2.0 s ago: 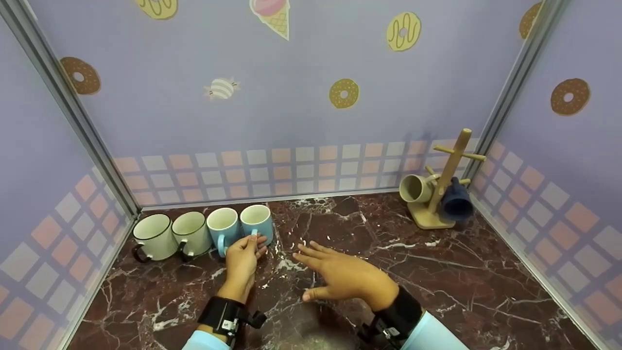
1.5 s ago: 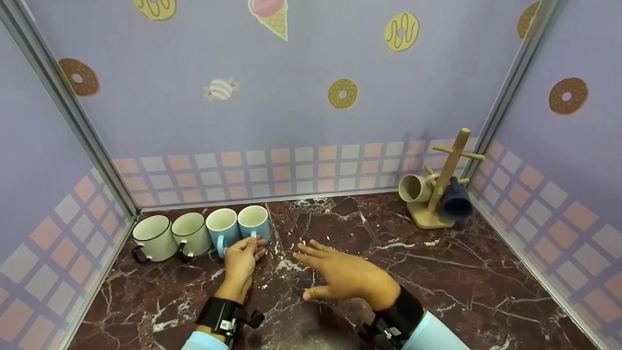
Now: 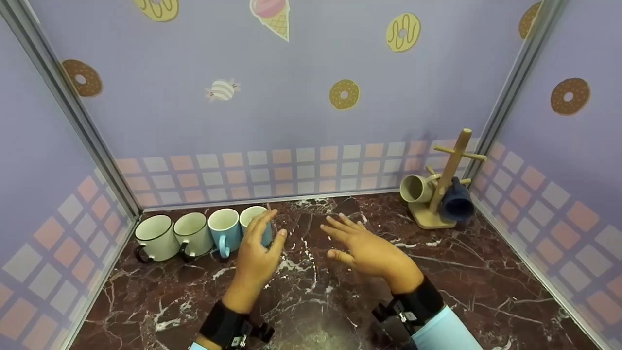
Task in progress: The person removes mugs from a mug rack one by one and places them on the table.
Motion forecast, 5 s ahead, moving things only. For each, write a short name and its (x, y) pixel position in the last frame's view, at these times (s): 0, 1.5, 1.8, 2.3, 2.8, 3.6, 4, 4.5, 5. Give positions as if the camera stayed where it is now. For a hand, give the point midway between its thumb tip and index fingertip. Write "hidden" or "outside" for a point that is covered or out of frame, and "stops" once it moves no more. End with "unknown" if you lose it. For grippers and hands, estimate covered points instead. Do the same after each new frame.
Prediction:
dark blue mug: (457, 203) (457, 203) (457, 203) (457, 203) (457, 203) (451, 203) (439, 210) (435, 213) (433, 209)
beige mug: (416, 190) (416, 190) (416, 190) (416, 190) (416, 190) (415, 189) (418, 186) (433, 190) (461, 192)
left hand: (278, 217) (337, 259) (348, 270) (354, 277) (366, 290) (366, 292) stops
right hand: (320, 235) (386, 194) (408, 180) (451, 135) (459, 125) (455, 129) (446, 132) (451, 133) (458, 133)

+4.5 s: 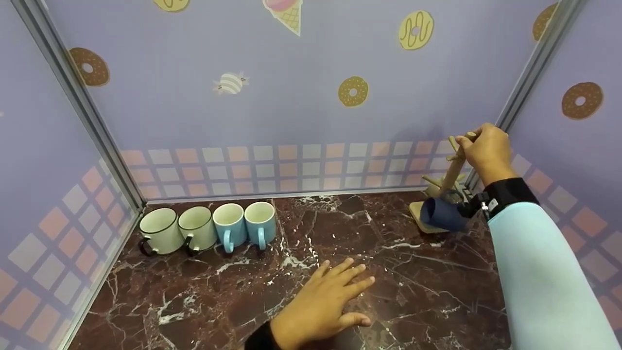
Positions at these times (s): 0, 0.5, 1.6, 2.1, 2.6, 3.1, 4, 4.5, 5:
dark blue mug: (443, 214) (440, 210) (441, 210) (441, 210) (441, 210) (441, 210) (440, 207) (430, 204) (414, 196)
beige mug: (440, 191) (469, 193) (468, 203) stops
right hand: (461, 134) (467, 134) (479, 143) (478, 171) (456, 198) (443, 209) (442, 209) (431, 206) (417, 198)

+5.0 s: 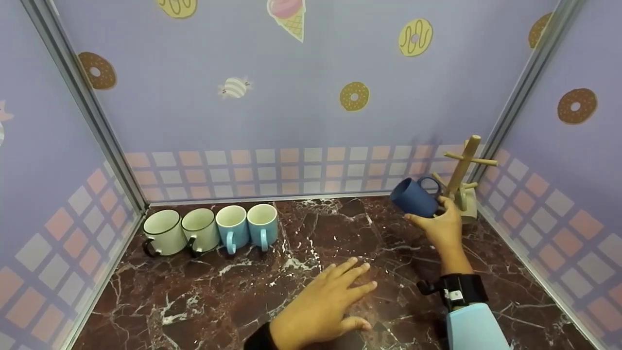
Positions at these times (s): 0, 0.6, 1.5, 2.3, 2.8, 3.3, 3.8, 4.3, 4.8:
dark blue mug: (414, 198) (376, 189) (346, 209) (339, 226) (334, 237) (336, 238) (331, 227) (317, 218) (309, 217)
left hand: (372, 300) (341, 271) (312, 239) (293, 215) (300, 234) (306, 244) (307, 239) (305, 234) (301, 228)
right hand: (417, 201) (378, 194) (351, 209) unknown

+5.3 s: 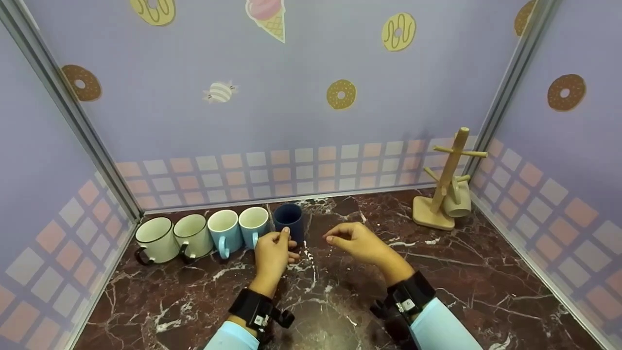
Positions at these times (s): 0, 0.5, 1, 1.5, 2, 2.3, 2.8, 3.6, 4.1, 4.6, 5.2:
left hand: (287, 230) (283, 232) (277, 231) (289, 224) (313, 235) (324, 242) (346, 260) (366, 282) (373, 293) (375, 298) (376, 299)
right hand: (322, 235) (319, 240) (323, 240) (331, 230) (339, 221) (359, 203) (415, 151) (458, 125) (456, 126) stops

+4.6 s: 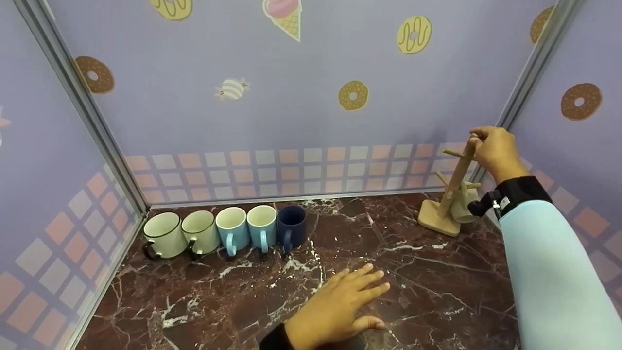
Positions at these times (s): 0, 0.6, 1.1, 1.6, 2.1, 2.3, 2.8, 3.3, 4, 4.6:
beige mug: (466, 205) (464, 216) (460, 218) (448, 217) stops
right hand: (466, 132) (466, 135) (467, 138) (469, 140) (471, 139) (470, 139) (470, 136) (481, 136) (483, 186) (456, 205)

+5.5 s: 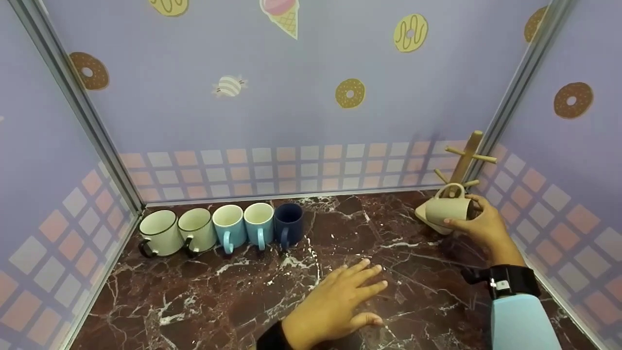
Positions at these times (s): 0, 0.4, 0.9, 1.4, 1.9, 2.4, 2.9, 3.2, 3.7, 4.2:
beige mug: (448, 211) (440, 214) (379, 204) (334, 211) (330, 221) (326, 224) (326, 222) (325, 226) (319, 223) (316, 208)
left hand: (382, 298) (379, 290) (351, 254) (321, 232) (320, 228) (317, 226) (319, 225) (318, 227) (307, 221) (294, 207)
right hand: (452, 203) (441, 205) (381, 194) (339, 200) (330, 208) (340, 202) (342, 190) (351, 206) (352, 216) (350, 208)

